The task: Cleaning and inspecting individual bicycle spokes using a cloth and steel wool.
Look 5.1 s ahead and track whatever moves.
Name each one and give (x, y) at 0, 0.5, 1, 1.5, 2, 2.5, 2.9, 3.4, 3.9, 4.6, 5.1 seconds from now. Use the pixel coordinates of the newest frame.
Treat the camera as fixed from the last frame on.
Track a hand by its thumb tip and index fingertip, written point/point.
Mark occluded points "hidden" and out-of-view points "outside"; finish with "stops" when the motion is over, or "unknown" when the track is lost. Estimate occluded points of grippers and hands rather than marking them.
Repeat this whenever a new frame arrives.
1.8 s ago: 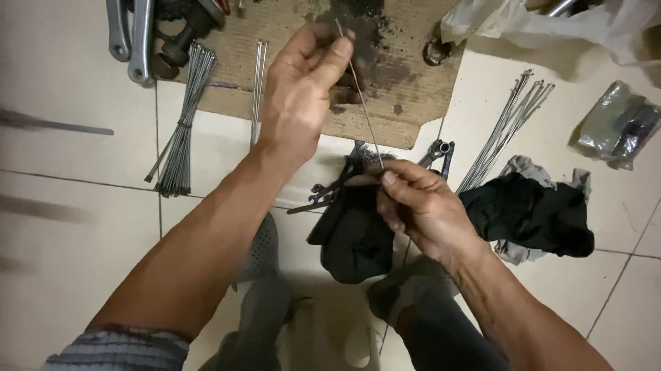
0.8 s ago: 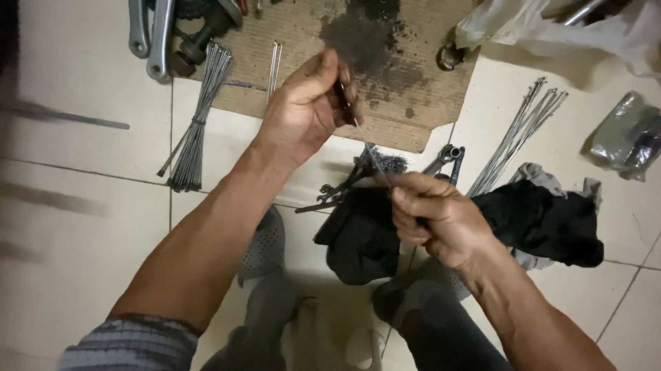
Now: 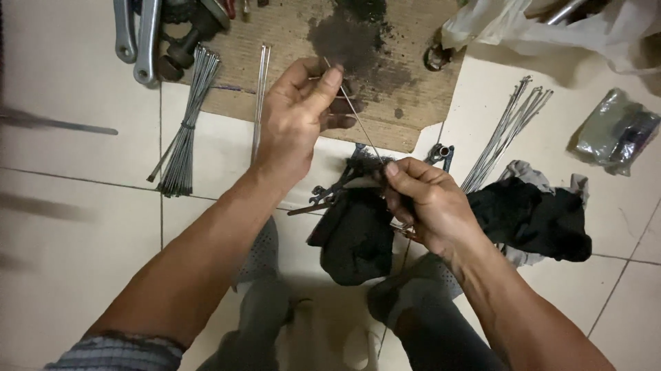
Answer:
thin silver bicycle spoke: (364, 129) (370, 159) (374, 125) (409, 153) (408, 147) (407, 158) (412, 165) (409, 159) (404, 152) (401, 154) (417, 154)
left hand: (335, 75)/(339, 68) (356, 97)/(357, 99) (372, 125)/(383, 116) (345, 156)/(358, 158) (329, 151)/(342, 155) (336, 174)/(341, 173) (340, 192)/(331, 193) (352, 176)/(360, 183) (359, 162)/(341, 169) (361, 160)/(361, 158) (392, 153)/(363, 153)
right hand: (387, 168)/(386, 182) (379, 172)/(391, 199) (392, 165)/(403, 143) (425, 157)/(430, 157) (436, 145)/(452, 144) (432, 150)/(451, 145) (431, 154)/(461, 144) (403, 157)/(433, 143) (412, 149)/(449, 157) (441, 145)/(432, 148) (453, 161)/(473, 164)

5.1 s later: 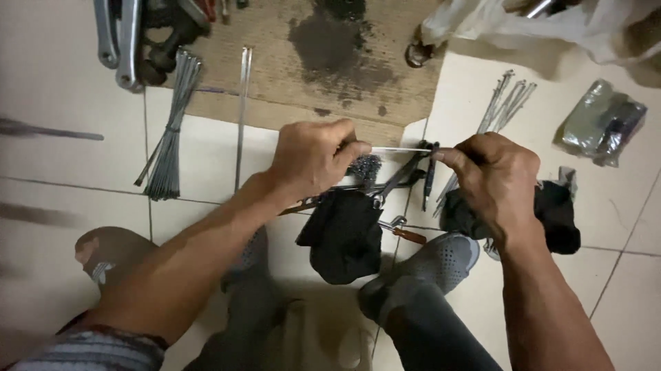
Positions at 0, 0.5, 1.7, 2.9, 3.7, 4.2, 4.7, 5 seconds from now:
thin silver bicycle spoke: (398, 149) (433, 144) (448, 110) (471, 94) (455, 91) (474, 94) (498, 110) (538, 148)
left hand: (372, 149)/(344, 150) (414, 132)/(390, 137) (417, 54)/(421, 57) (448, 52)/(453, 60) (438, 32)/(433, 28) (475, 70)/(479, 69) (519, 136)/(506, 120) (536, 142)/(528, 133)
right hand: (433, 156)/(455, 157) (478, 152)/(484, 155) (475, 133)/(473, 130) (504, 136)/(498, 126) (487, 144)/(483, 133) (497, 152)/(493, 140) (549, 159)/(548, 147) (583, 178)/(597, 168)

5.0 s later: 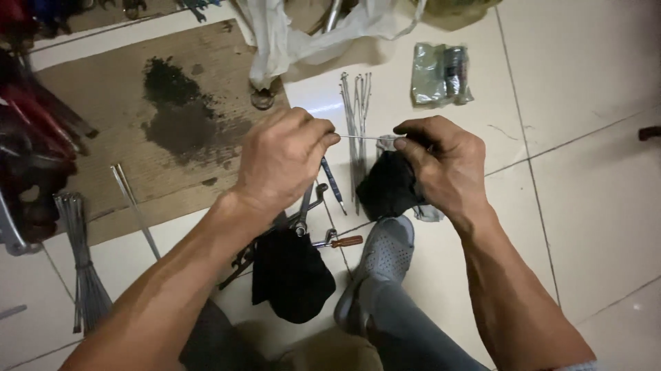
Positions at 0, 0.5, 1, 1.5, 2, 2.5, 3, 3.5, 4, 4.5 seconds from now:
thin silver bicycle spoke: (346, 136) (366, 139) (366, 140) (331, 141) (281, 147) (276, 150) (264, 156) (262, 154) (244, 153) (232, 155)
left hand: (336, 134)/(330, 130) (337, 138)/(335, 133) (335, 139)/(319, 141) (320, 148)/(309, 143) (331, 147)/(323, 146) (332, 146)/(317, 152) (327, 149)/(311, 162) (295, 153)/(286, 154) (294, 158)/(275, 161) (287, 161)/(275, 159)
right hand: (395, 139)/(397, 128) (415, 137)/(422, 134) (410, 137)/(430, 131) (391, 134)/(397, 129) (360, 142)/(364, 140) (350, 143)/(365, 141) (345, 155)/(367, 162) (335, 151)/(351, 151) (320, 159)/(330, 156) (295, 166)/(292, 160)

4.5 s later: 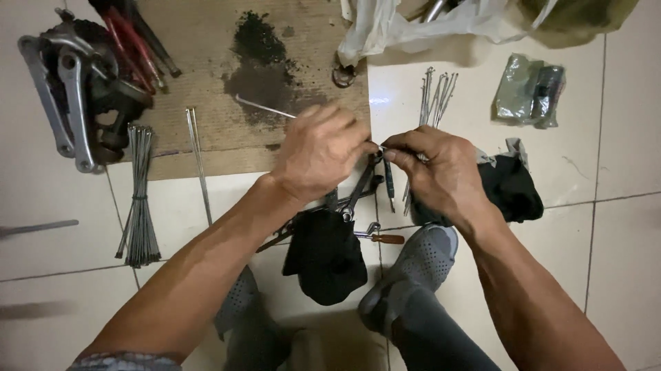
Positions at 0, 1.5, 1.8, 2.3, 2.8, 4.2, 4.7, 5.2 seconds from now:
thin silver bicycle spoke: (322, 126) (285, 141) (274, 150) (194, 170) (198, 168) (278, 186) (310, 180) (332, 170)
black cleaning cloth: (324, 256) (324, 256) (324, 256) (324, 256) (324, 256) (312, 244) (312, 238) (328, 212)
left hand: (373, 144)/(363, 139) (278, 124)/(283, 112) (275, 131)/(274, 121) (189, 160)/(190, 154) (191, 166)/(191, 159) (278, 166)/(275, 161) (309, 167)/(304, 164) (313, 165)/(302, 159)
right hand: (384, 151)/(382, 144) (306, 195)/(302, 190) (291, 201)/(291, 195) (307, 201)/(312, 191) (311, 208)/(316, 204) (335, 245)/(333, 240) (322, 218)/(328, 214) (334, 170)/(336, 164)

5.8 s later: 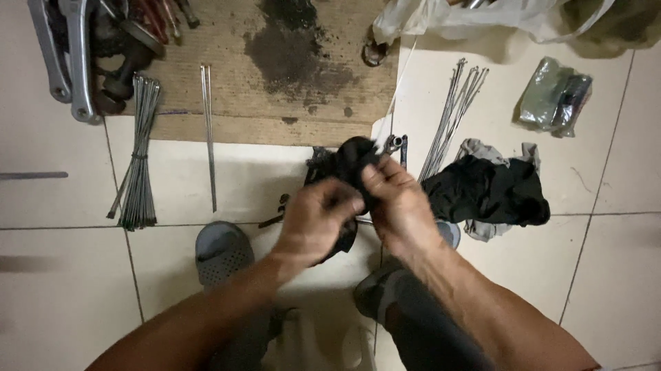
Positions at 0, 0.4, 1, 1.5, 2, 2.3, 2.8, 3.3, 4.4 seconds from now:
thin silver bicycle spoke: (384, 126) (384, 157) (382, 156) (358, 156) (294, 137) (301, 169) (200, 137) (220, 134) (221, 131)
black cleaning cloth: (349, 185) (357, 181) (358, 179) (331, 213) (315, 226) (309, 229) (310, 220) (323, 227) (323, 227)
left hand: (362, 200)/(359, 196) (348, 220)/(347, 220) (345, 221)/(342, 218) (332, 189)/(329, 188) (306, 115)/(298, 110) (316, 139)/(309, 133) (202, 120)/(203, 114) (217, 122)/(206, 108) (339, 106)/(334, 103)
right hand: (360, 162)/(357, 157) (401, 116)/(404, 135) (392, 117)/(396, 131) (353, 172)/(356, 175) (329, 218)/(331, 207) (325, 204)/(328, 202) (314, 246)/(312, 224) (424, 155)/(441, 159) (386, 185)/(385, 182)

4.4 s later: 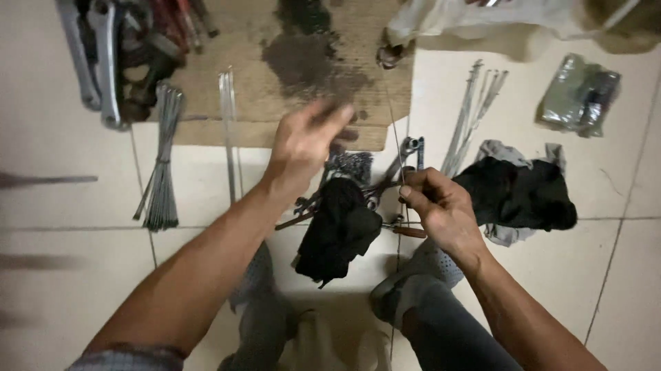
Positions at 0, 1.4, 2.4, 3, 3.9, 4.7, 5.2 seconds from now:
thin silver bicycle spoke: (400, 160) (389, 107) (416, 110) (397, 140) (394, 138) (400, 139) (402, 128)
grey steel wool pad: (349, 167) (352, 160) (387, 147) (447, 134) (433, 127) (385, 168) (380, 162)
left hand: (354, 111)/(349, 108) (342, 160)/(343, 152) (360, 164)/(363, 165) (342, 176)/(343, 177) (342, 166)/(346, 169) (351, 175)/(353, 171) (351, 161)/(350, 158)
right hand: (402, 189)/(401, 185) (374, 189)/(346, 164) (371, 162)/(382, 135) (452, 121)/(454, 97) (444, 117)/(436, 115) (384, 154)/(390, 139) (387, 148)/(387, 139)

